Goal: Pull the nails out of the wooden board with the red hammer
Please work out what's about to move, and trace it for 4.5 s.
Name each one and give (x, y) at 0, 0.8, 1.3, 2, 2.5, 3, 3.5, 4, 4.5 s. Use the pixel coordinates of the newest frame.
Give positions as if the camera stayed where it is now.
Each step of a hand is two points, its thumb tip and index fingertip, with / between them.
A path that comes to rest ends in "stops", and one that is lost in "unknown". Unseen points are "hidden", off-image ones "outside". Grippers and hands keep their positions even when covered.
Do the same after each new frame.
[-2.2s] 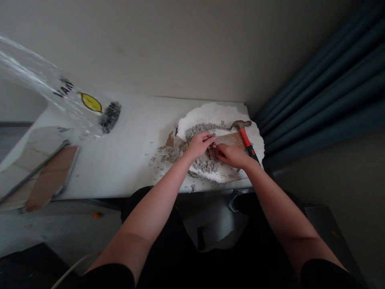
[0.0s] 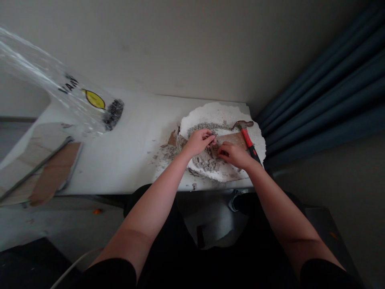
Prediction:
bunch of small dark nails: (208, 136) (210, 138) (211, 140) (215, 141) (215, 142) (208, 134) (206, 141) (206, 141) (214, 143)
left hand: (217, 137)/(214, 138) (217, 139)/(214, 141) (216, 142)/(216, 144) (218, 144)/(219, 144) (218, 146)/(220, 146) (216, 134)/(213, 134) (210, 134)/(208, 135) (211, 135)/(208, 135) (220, 141)/(217, 142)
right hand: (220, 156)/(218, 156) (218, 153)/(216, 152) (221, 146)/(222, 148) (221, 138)/(225, 143) (222, 140)/(223, 138) (220, 152)/(219, 153) (216, 155)/(214, 157) (217, 150)/(217, 152) (218, 140)/(221, 143)

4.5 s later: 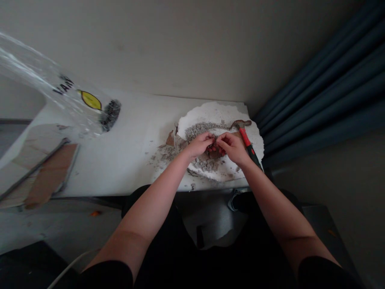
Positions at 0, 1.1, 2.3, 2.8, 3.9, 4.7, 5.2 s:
red and black claw hammer: (246, 139) (246, 139) (246, 144) (246, 150) (251, 150) (256, 149) (253, 135)
left hand: (218, 141)/(215, 141) (182, 170)/(180, 171) (199, 141)/(197, 143) (216, 138)/(216, 139) (216, 153)/(208, 146) (216, 140)/(215, 143) (215, 159)/(212, 146)
right hand: (215, 140)/(219, 143) (241, 141)/(243, 141) (237, 145)/(242, 137) (236, 139)/(241, 132) (248, 160)/(251, 150) (254, 156)/(256, 152) (225, 160)/(222, 141)

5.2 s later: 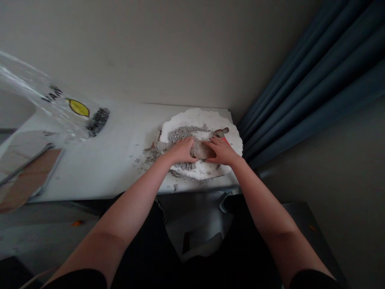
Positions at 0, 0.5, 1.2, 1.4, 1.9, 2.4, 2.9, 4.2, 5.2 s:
left hand: (196, 161)/(193, 148) (190, 159)/(191, 148) (200, 155)/(198, 148) (201, 152)/(198, 147) (211, 167)/(209, 162) (210, 163)/(206, 160) (211, 167)/(207, 160) (198, 154)/(197, 149) (191, 152)/(193, 142)
right hand: (206, 161)/(203, 143) (209, 162)/(203, 145) (208, 160)/(203, 149) (207, 154)/(206, 151) (209, 145)/(206, 144) (209, 145)/(205, 144) (208, 147)/(204, 146) (206, 161)/(201, 144) (206, 160)/(204, 144)

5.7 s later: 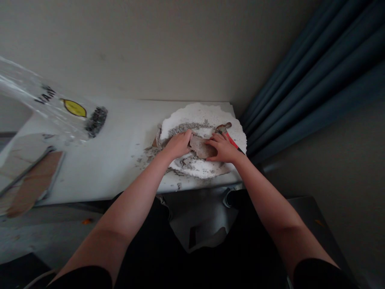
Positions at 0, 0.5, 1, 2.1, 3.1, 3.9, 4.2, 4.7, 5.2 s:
wooden board: (204, 148) (204, 148) (205, 144) (210, 142) (227, 131) (206, 132) (205, 133) (208, 133) (240, 120)
left hand: (188, 147)/(194, 136) (190, 147)/(191, 133) (190, 144)/(192, 138) (181, 139)/(181, 131) (212, 163)/(212, 156) (200, 164)/(199, 161) (199, 162)/(198, 161) (191, 149)/(188, 151) (216, 169)/(215, 161)
right hand: (207, 160)/(203, 144) (207, 160)/(204, 141) (206, 155)/(206, 140) (210, 153)/(210, 137) (223, 134)/(226, 125) (204, 147)/(207, 127) (203, 147)/(206, 127) (206, 146)/(210, 126) (237, 125)/(242, 114)

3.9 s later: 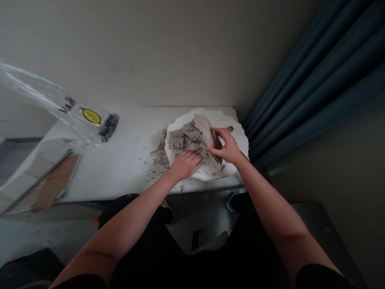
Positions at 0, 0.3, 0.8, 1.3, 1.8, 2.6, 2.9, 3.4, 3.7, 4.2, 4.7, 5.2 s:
wooden board: (208, 136) (207, 137) (209, 137) (241, 124) (224, 133) (221, 135) (218, 137) (213, 138) (212, 139) (208, 140) (208, 142) (203, 156)
left hand: (202, 166)/(202, 163) (201, 165)/(201, 163) (193, 152)/(191, 154) (218, 172)/(217, 164) (196, 156)/(197, 157) (193, 155)/(195, 157) (193, 154)/(194, 156) (190, 156)/(193, 157) (194, 157)/(197, 158) (196, 164)/(201, 165) (190, 157)/(195, 156) (176, 145)/(182, 144)
right hand: (205, 150)/(209, 131) (205, 150)/(208, 132) (207, 149)/(211, 130) (237, 129)/(242, 118) (219, 142)/(225, 126) (217, 144)/(223, 128) (214, 148)/(219, 130) (211, 151)/(215, 132) (211, 154)/(214, 134) (209, 155)/(210, 135) (210, 156)/(210, 137) (207, 166)/(200, 151)

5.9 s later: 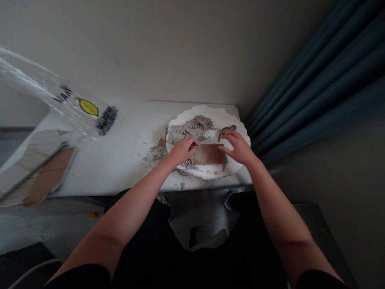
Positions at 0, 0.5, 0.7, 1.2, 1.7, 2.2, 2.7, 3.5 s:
wooden board: (208, 154) (208, 154) (208, 154) (208, 154) (204, 155) (217, 132) (203, 160) (206, 154)
red and black claw hammer: (230, 131) (237, 146) stops
bunch of small dark nails: (193, 144) (189, 142) (189, 142) (190, 143) (188, 141) (176, 132) (174, 133) (187, 142)
left hand: (195, 147)/(197, 146) (195, 142)/(196, 141) (195, 142)/(195, 142) (195, 144)/(196, 144) (194, 141)/(194, 142) (183, 130)/(183, 129) (180, 129)/(180, 129) (194, 141)/(195, 141)
right hand: (219, 148)/(219, 139) (236, 150)/(238, 144) (237, 151)/(239, 147) (236, 151)/(238, 148) (208, 167)/(206, 150) (221, 147)/(224, 134) (209, 170)/(209, 154) (212, 163)/(210, 152)

